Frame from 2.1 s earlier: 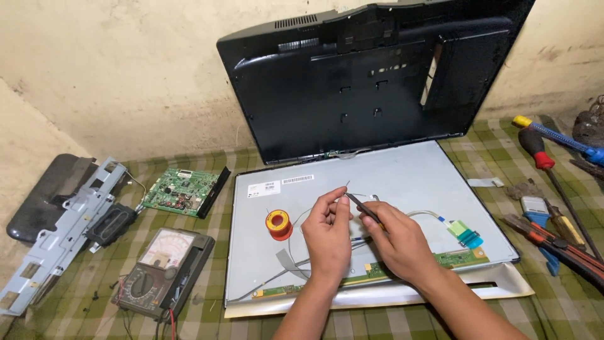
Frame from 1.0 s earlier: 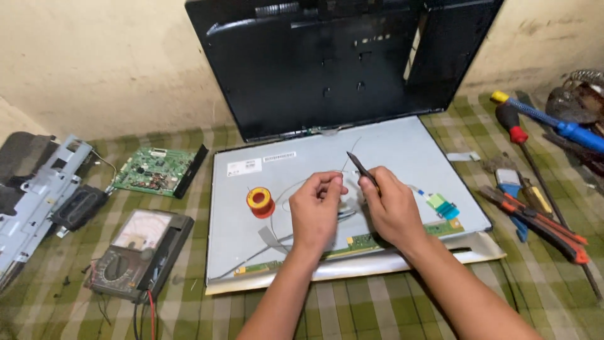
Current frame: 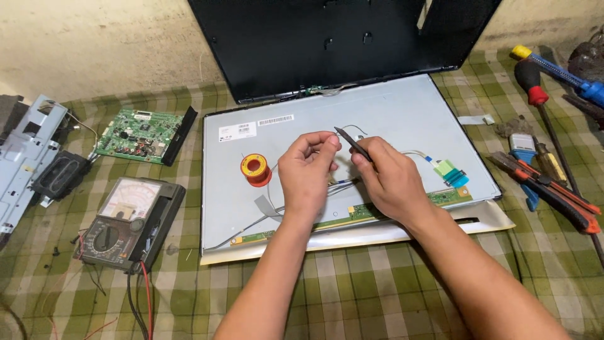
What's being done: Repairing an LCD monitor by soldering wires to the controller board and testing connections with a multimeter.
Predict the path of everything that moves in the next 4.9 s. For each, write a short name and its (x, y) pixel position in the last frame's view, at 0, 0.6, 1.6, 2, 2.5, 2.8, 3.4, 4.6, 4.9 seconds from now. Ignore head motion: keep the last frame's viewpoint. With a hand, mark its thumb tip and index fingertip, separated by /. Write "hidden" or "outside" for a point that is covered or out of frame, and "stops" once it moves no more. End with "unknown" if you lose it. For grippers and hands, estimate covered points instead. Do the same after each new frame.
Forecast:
small yellow-handled wire cutters: (358, 147) (361, 151) (360, 154) (358, 154) (358, 153) (360, 153) (378, 142) (367, 148) (357, 151)
short thin gray wire: (349, 127) (352, 122) (350, 128) (345, 126) (346, 125) (348, 124) (340, 123) (329, 113) (330, 113)
right hand: (355, 154)/(356, 156) (359, 158)/(361, 162) (359, 163)/(363, 170) (359, 162)/(363, 171) (359, 163)/(363, 169) (359, 161)/(361, 165) (370, 148)/(369, 150) (356, 155)/(354, 159) (357, 159)/(355, 160)

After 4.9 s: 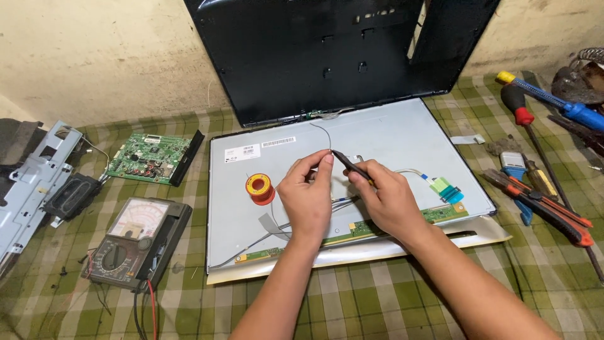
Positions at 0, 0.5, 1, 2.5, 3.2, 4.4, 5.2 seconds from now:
small yellow-handled wire cutters: (353, 168) (355, 169) (355, 168) (358, 169) (370, 158) (357, 169) (360, 166)
short thin gray wire: (327, 133) (328, 138) (326, 139) (331, 142) (352, 128) (344, 147) (339, 139)
left hand: (328, 159)/(327, 150) (329, 159)/(328, 152) (330, 161)/(331, 156) (334, 162)/(336, 163) (343, 163)/(331, 154) (335, 160)/(334, 156) (336, 161)/(336, 159)
right hand: (353, 175)/(351, 176) (353, 175)/(357, 178) (355, 176)/(365, 185) (359, 173)/(372, 187) (370, 161)/(377, 175) (358, 175)/(363, 181) (361, 175)/(370, 183)

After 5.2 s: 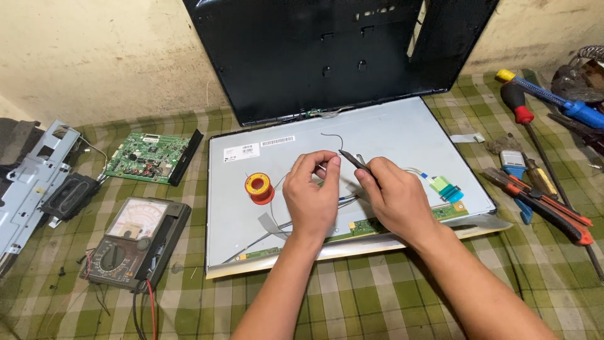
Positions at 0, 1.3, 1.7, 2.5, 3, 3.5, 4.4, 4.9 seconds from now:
small yellow-handled wire cutters: (360, 165) (363, 164) (361, 166) (388, 147) (370, 161) (362, 168) (362, 162) (398, 144)
short thin gray wire: (339, 138) (340, 137) (347, 144) (366, 142) (346, 142) (347, 146) (341, 150) (349, 148)
left hand: (336, 160)/(335, 158) (338, 161)/(341, 160) (336, 160)/(339, 160) (347, 168)/(349, 167) (335, 161)/(336, 159) stops
right hand: (360, 173)/(370, 182) (367, 172)/(370, 175) (363, 174)/(365, 175) (386, 153)/(392, 165) (370, 167)/(376, 171) (362, 174)/(366, 180) (363, 168)/(377, 183) (388, 149)/(392, 159)

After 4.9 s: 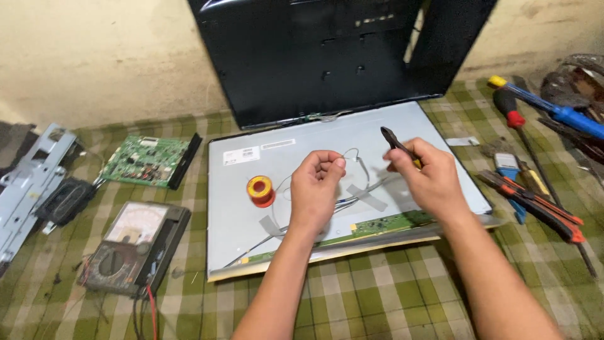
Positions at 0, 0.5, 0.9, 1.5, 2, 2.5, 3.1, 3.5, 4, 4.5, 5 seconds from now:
small yellow-handled wire cutters: (398, 146) (382, 162) (393, 156) hidden hidden outside (497, 172) (467, 184) (433, 197) (402, 208) (425, 163)
short thin gray wire: (350, 150) (354, 157) (358, 156) (344, 150) (352, 155) (353, 155) (342, 152) (337, 149) (336, 151) (371, 139) (330, 121)
dark long-nose pliers: (570, 137) (570, 137) (570, 137) (570, 137) (590, 145) outside (503, 103) (382, 170) (377, 171) (368, 176) (328, 167)
left hand: (340, 161)/(341, 159) (347, 167)/(345, 164) (355, 172)/(348, 150) (347, 163)/(351, 161) (349, 163)/(351, 160) (347, 163)/(349, 162) (338, 158)/(340, 159) (331, 158)/(333, 158) (331, 160)/(334, 159) (398, 183)/(391, 171) (346, 161)/(340, 163)
right hand: (389, 151)/(392, 161) (372, 171)/(369, 163) (378, 165)/(375, 163) (457, 125)/(453, 131) (602, 163)/outside outside (485, 139)/(482, 127) (387, 189)/(386, 178) (382, 190)/(384, 182) (379, 183)/(381, 206) (413, 154)/(388, 159)

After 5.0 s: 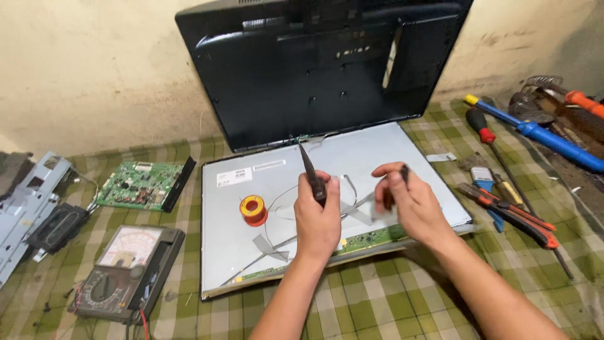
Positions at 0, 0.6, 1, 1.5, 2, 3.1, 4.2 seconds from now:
small yellow-handled wire cutters: (404, 178) (374, 170) (402, 151) (427, 147) (366, 162) (361, 165) (371, 159)
short thin gray wire: (316, 142) (320, 147) (375, 166) (367, 156) (349, 140) (353, 146) (360, 142)
dark long-nose pliers: (316, 184) (317, 182) (359, 196) (353, 194) (343, 186) (348, 190) (358, 190)
left hand: (332, 178)/(328, 180) (335, 177)/(335, 189) (371, 203)/(359, 214) (361, 196)/(358, 211) (358, 186)/(356, 200) (362, 189)/(362, 205) (374, 192)/(371, 211)
right hand: (393, 170)/(371, 175) (359, 171)/(360, 185) (388, 156)/(396, 162) (399, 149)/(420, 159) (363, 169)/(364, 172) (360, 171)/(361, 174) (369, 162)/(380, 175)

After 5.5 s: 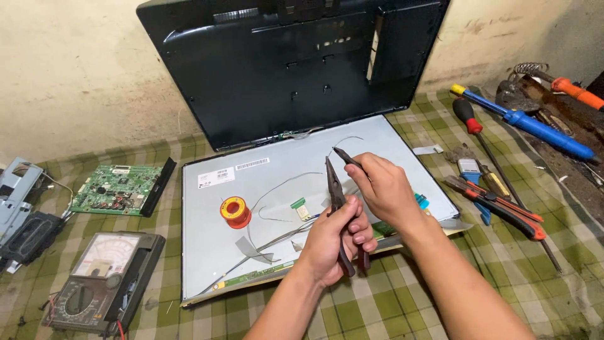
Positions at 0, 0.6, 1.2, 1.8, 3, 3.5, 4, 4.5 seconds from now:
small yellow-handled wire cutters: (351, 161) (354, 158) (360, 150) (365, 142) (349, 157) (345, 161) stops
short thin gray wire: (343, 140) (345, 138) (350, 138) (353, 137) (337, 143) (334, 144) (326, 150) (330, 147)
dark long-nose pliers: (337, 195) (341, 195) (365, 220) (323, 191) (327, 195) (328, 195) (323, 193) (331, 196)
left hand: (358, 197)/(355, 214) (363, 200)/(356, 214) (392, 223)/(380, 237) (343, 220)/(329, 189) (348, 208)/(342, 204) (348, 218)/(346, 204) (346, 195)/(341, 204) (352, 196)/(345, 206)
right hand: (351, 168)/(357, 170) (357, 163)/(375, 176) (427, 118)/(413, 128) (367, 149)/(372, 166) (348, 163)/(360, 171) (345, 167)/(357, 172) (343, 171)/(356, 181) (346, 167)/(365, 181)

